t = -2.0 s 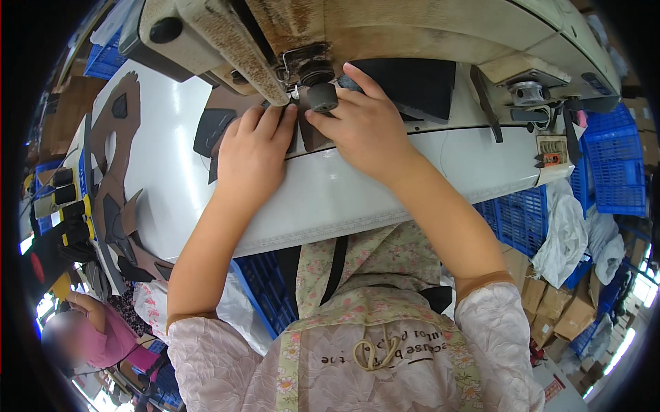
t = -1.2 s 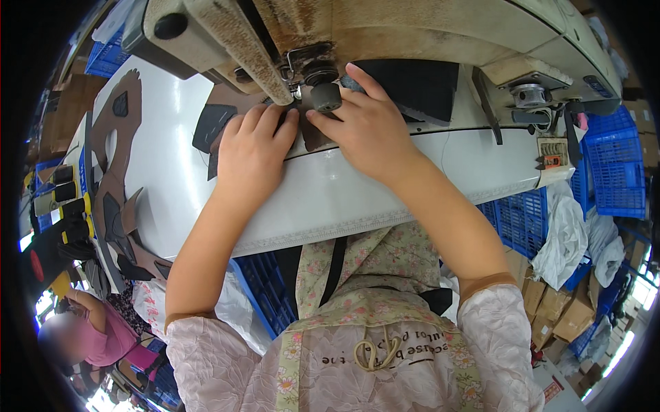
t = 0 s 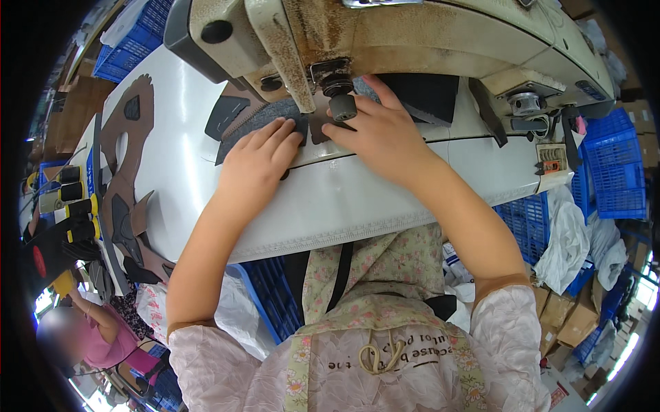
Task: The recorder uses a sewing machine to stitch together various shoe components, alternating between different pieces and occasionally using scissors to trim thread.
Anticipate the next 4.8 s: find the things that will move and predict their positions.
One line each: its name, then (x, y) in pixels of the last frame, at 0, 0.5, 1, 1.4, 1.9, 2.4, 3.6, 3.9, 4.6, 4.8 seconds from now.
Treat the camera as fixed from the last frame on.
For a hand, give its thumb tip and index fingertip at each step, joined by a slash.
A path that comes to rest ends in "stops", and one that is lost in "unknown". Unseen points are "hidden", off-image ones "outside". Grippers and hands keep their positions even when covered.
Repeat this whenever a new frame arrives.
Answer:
brown shoe upper with dark overlays and black lining: (315, 115) (315, 105) (251, 106) (232, 101) (228, 102) (227, 103) (230, 100) (230, 100) (226, 97) (225, 98)
grey sewing machine handwheel: hidden hidden hidden hidden hidden hidden hidden hidden (612, 97) (596, 89)
left hand: (279, 158)/(295, 133) (278, 151)/(297, 127) (284, 133)/(299, 114) (283, 118)/(292, 107) (283, 123)/(292, 108) (289, 118)/(293, 108) (296, 110)/(293, 109) (296, 109)/(293, 109) (276, 118)/(293, 100) (272, 118)/(289, 100)
right hand: (350, 135)/(333, 129) (346, 122)/(328, 121) (342, 113)/(333, 107) (341, 105)/(326, 97) (341, 105)/(330, 98) (343, 104)/(330, 98) (342, 104)/(330, 98) (344, 104)/(330, 99) (586, 119)/(593, 104) (614, 78)/(611, 75)

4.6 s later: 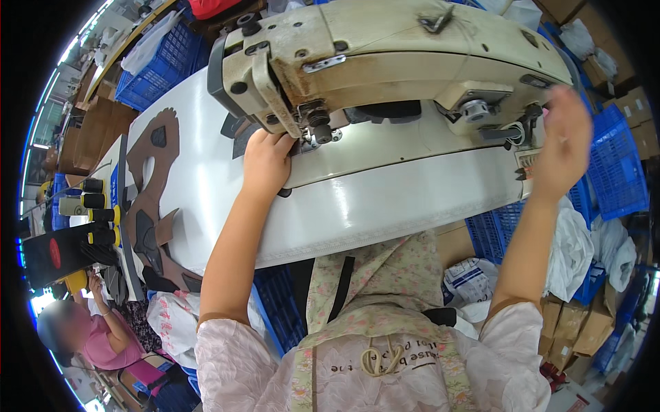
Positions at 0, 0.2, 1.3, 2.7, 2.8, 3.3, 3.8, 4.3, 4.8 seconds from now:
brown shoe upper with dark overlays and black lining: (241, 131) (240, 132) (239, 132) (315, 116) (318, 116) (243, 123) (272, 92) (281, 76) (282, 76)
orange thread snips: (524, 172) (524, 172) (524, 172) (533, 172) (528, 178) (281, 196) (274, 158) (317, 149) (330, 148)
grey sewing machine handwheel: (565, 82) (566, 85) (562, 82) (570, 98) (570, 98) (570, 98) hidden hidden hidden
left hand: (281, 149)/(295, 134) (278, 149)/(292, 134) (275, 152)/(289, 134) (273, 140)/(282, 129) (274, 142)/(281, 131) (293, 145)/(292, 134) (312, 143)/(308, 134) (340, 133)/(332, 119) (341, 138)/(338, 120)
right hand: (544, 113)/(548, 96) (581, 68)/(581, 66) (569, 90)/(566, 89) (523, 179)/(527, 174) (526, 177)/(528, 170) (248, 209)/(268, 144) (268, 142)/(294, 86) (333, 96)/(335, 66) (346, 102)/(348, 92)

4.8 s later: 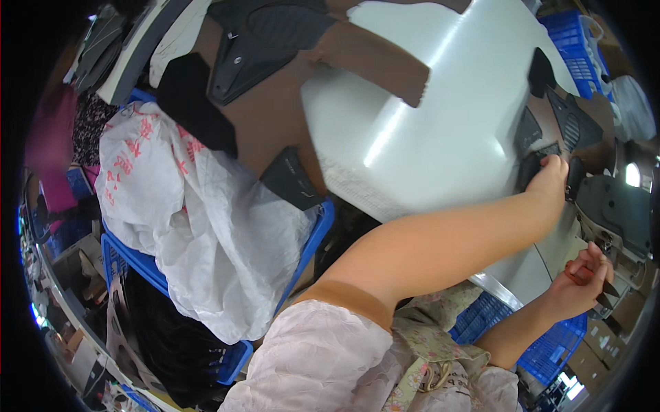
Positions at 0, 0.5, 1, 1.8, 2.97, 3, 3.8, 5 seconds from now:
brown shoe upper with dark overlays and black lining: (565, 122) (555, 121) (534, 68) (538, 65) (571, 23) (573, 18) hidden hidden
orange thread snips: (590, 280) (567, 292) (534, 228) (523, 147) (515, 236) (513, 236) (482, 394) (515, 411)
left hand: (542, 208)/(548, 192) (526, 179)/(536, 159) (503, 105)/(519, 79) (506, 111)/(524, 73) (564, 9)/outside unknown
right hand: (606, 268)/(602, 249) (547, 271)/(583, 254) (548, 216)/(526, 196) (535, 130)/(528, 126) (522, 234)/(504, 205) (522, 233)/(504, 205) (468, 400)/(474, 395) (515, 392)/outside

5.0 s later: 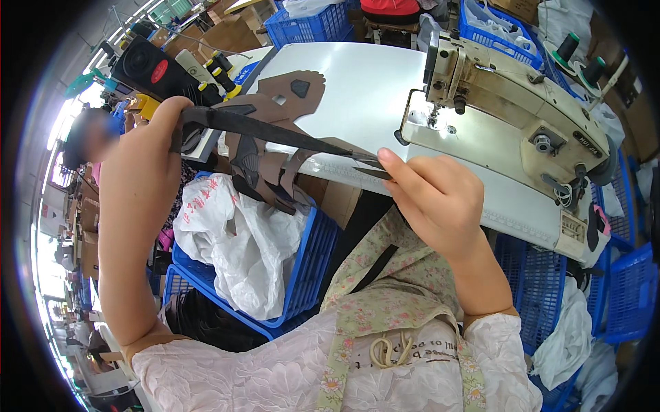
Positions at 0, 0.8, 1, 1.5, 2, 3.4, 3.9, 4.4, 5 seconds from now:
brown shoe upper with dark overlays and black lining: (242, 126) (223, 142) (242, 142) (268, 154) (277, 154) hidden (307, 188) (311, 187) (99, 357)
orange thread snips: (384, 170) (349, 172) (280, 236) (222, 255) (220, 259) (217, 274) (245, 253) (186, 383) (302, 231)
left hand: (163, 141)/(185, 103) (188, 136)/(205, 109) (213, 128)/(226, 106) (248, 125)/(256, 113) (259, 127)/(265, 117) unknown
right hand: (400, 178)/(384, 155) (391, 178)/(369, 160) (335, 226)/(304, 216) (242, 250)/(217, 255) (247, 253)/(215, 264) (261, 259)/(268, 239) (302, 238)/(293, 221) (343, 346)/(319, 281) (360, 223)/(344, 170)

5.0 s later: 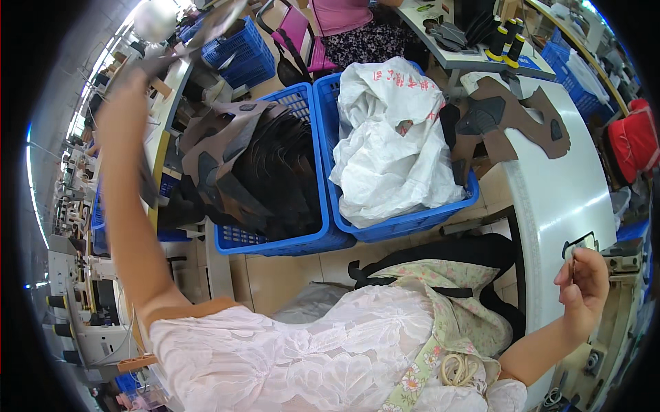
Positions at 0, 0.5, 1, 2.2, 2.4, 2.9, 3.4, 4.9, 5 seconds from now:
brown shoe upper with dark overlays and black lining: (160, 67) (240, 147) (323, 120) hidden hidden hidden hidden hidden hidden
brown shoe upper with black patches: (500, 118) (500, 118) (500, 118) (552, 175) (554, 175) (573, 259) (565, 290) (548, 302) (547, 303)
orange thread snips: (572, 268) (569, 268) (575, 302) outside stops
dark grey shoe patch: hidden hidden outside outside outside outside (551, 347) (581, 307) (576, 301)
left hand: (134, 97)/(134, 86) (219, 181)/(214, 177) (468, 149)/(487, 107) (548, 158)/(554, 148) (547, 158)/(554, 149) (550, 247)/(570, 211) (556, 317)/(564, 283) (524, 267)/(547, 281) (521, 270)/(544, 283)
right hand: (569, 294)/(575, 248) (564, 292)/(567, 252) (537, 324)/(549, 295) outside outside outside (539, 354)/(541, 353) (579, 316)/(582, 312) (575, 309)/(577, 304)

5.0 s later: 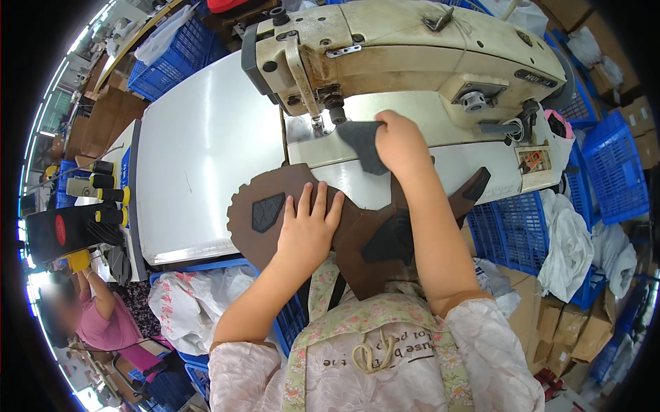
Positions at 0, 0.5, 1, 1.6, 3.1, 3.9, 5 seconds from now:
brown shoe upper with black patches: (351, 231) (349, 240) (353, 204) (344, 197) (336, 187) (336, 184) (338, 181)
dark grey shoe patch: (365, 143) (324, 190) (379, 160) (363, 153) (343, 141) (348, 141) (348, 142)
left hand: (320, 228)/(338, 191) (335, 239)/(342, 212) (324, 193)/(341, 158) (320, 193)/(331, 149) (318, 175)/(328, 138) (317, 175)/(326, 140) (308, 183)/(324, 143)
right hand: (384, 125)/(379, 115) (343, 166)/(331, 155) (399, 152)/(394, 131) (380, 141)/(374, 127) (357, 158)/(353, 141) (358, 160)/(352, 142) (366, 161)/(353, 146)

